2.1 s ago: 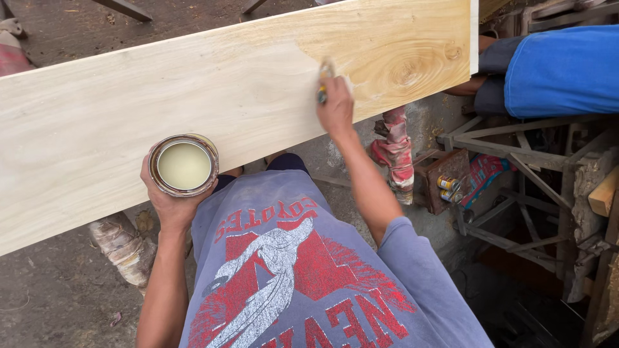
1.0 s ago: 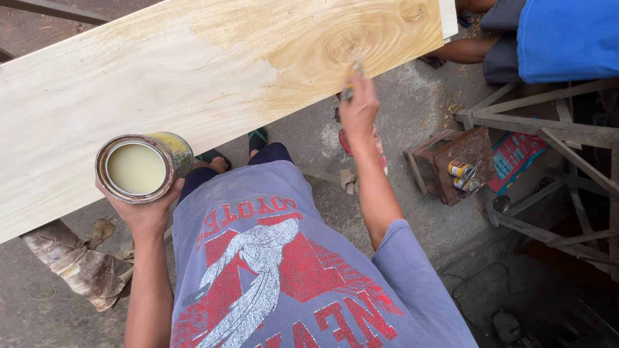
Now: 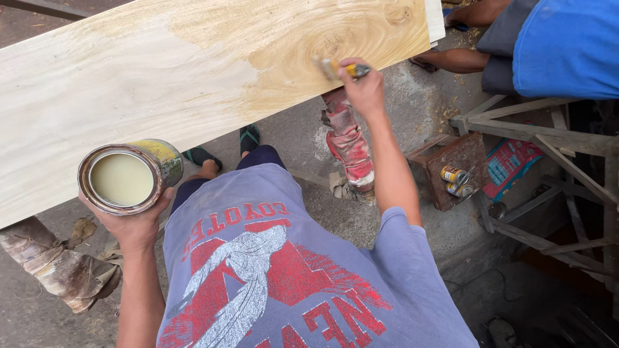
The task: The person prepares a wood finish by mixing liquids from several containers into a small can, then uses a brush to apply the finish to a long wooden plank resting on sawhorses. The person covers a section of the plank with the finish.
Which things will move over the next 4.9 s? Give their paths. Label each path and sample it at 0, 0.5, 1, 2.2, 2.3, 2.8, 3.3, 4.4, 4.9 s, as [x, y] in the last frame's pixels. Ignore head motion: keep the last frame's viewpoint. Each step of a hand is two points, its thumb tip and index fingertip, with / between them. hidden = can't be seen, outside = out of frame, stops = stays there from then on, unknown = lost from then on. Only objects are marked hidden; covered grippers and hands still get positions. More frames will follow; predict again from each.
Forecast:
open metal can of wood finish: [130, 176] [132, 180] [131, 174] [96, 185] [86, 184] [37, 180] [2, 182] outside outside
yellow-handled paintbrush: [342, 70] [440, 55] [455, 47] [189, 102] [167, 113] outside outside [101, 97] [100, 67]
left hand: [173, 191]/[96, 177] [176, 195]/[99, 181] [175, 193]/[98, 174] [140, 193]/[49, 183] [129, 193]/[35, 181] [80, 196]/outside [57, 202]/outside outside outside
right hand: [352, 64]/[355, 59] [419, 57]/[421, 53] [447, 52]/[453, 49] [186, 106]/[188, 95] [159, 115]/[164, 103] outside outside [100, 101]/[104, 97] [86, 64]/[91, 62]

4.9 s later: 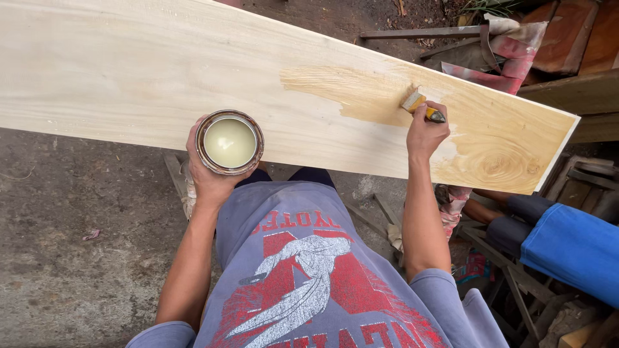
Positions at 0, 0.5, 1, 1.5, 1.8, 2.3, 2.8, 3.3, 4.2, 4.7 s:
open metal can of wood finish: [229, 142] [220, 147] [235, 136] [257, 130] [263, 130] [273, 124] [266, 130] [242, 134] [293, 137] [310, 135]
yellow-handled paintbrush: [422, 106] [263, 32] [288, 50] [358, 70] [469, 106] [446, 117] [465, 136] [340, 118] [485, 141] [498, 172]
left hand: [259, 164]/[200, 121] [252, 167]/[190, 128] [263, 160]/[210, 114] [279, 160]/[234, 109] [284, 160]/[240, 110] [292, 155]/[255, 105] [286, 158]/[244, 112] [267, 160]/[221, 118] [310, 168]/[277, 121] [321, 166]/[297, 117]
right hand: [414, 98]/[413, 97] [266, 37]/[269, 37] [298, 57]/[300, 56] [367, 74]/[368, 74] [462, 98]/[463, 98] [438, 113]/[437, 112] [456, 131]/[458, 129] [343, 128]/[347, 121] [481, 138]/[487, 135] [491, 167]/[492, 168]

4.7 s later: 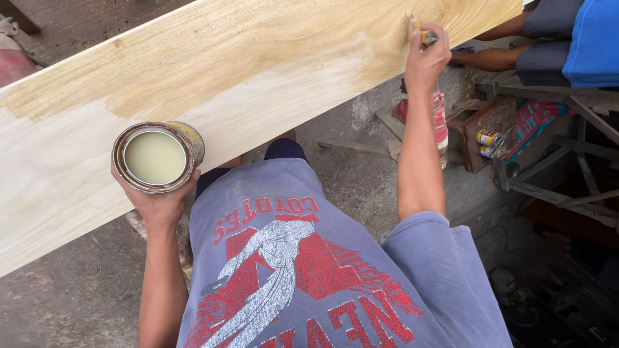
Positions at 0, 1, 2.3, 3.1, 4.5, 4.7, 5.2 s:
open metal can of wood finish: [159, 157] [186, 151] [92, 195] [62, 246] [80, 202] [94, 195] [122, 181]
yellow-handled paintbrush: [420, 33] [236, 155] [197, 149] [98, 183] [282, 143] [267, 157] [354, 107]
left hand: [199, 173]/[127, 153] [215, 171]/[144, 141] [142, 198]/[52, 198] [116, 240]/[31, 259] [135, 214]/[45, 213] [146, 208]/[60, 201] [175, 194]/[89, 183]
right hand: [408, 32]/[411, 32] [231, 155]/[233, 143] [205, 152]/[208, 143] [115, 189]/[111, 181] [276, 152]/[278, 147] [275, 157]/[276, 151] [347, 112]/[351, 105]

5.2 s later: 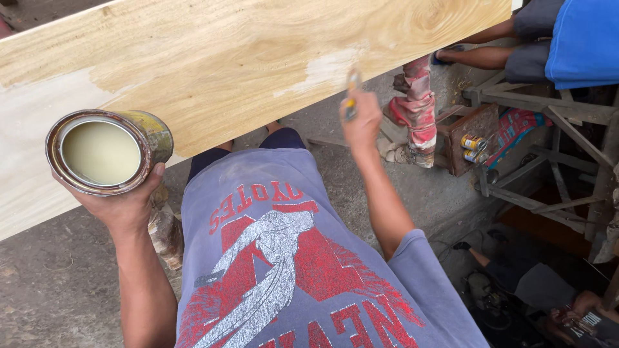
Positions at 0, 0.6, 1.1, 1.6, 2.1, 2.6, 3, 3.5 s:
open metal can of wood finish: [108, 151] [165, 129] [176, 134] [170, 133] [191, 148] [219, 222] [235, 268] [253, 294]
yellow-handled paintbrush: [352, 95] [349, 83] [397, 51] [414, 52] [451, 54] [323, 109] [451, 41] [543, 11]
left hand: [164, 170]/[73, 150] [210, 150]/[132, 125] [222, 151]/[144, 127] [214, 153]/[138, 129] [237, 159]/[169, 145] [259, 217]/[200, 225] [267, 258]/[214, 273] [281, 282]/[237, 292]
right hand: [345, 99]/[349, 92] [342, 90]/[348, 86] [384, 52]/[388, 50] [406, 49]/[407, 47] [437, 56]/[440, 50] [329, 109]/[327, 100] [460, 38]/[460, 35] [548, 2]/[551, 3]

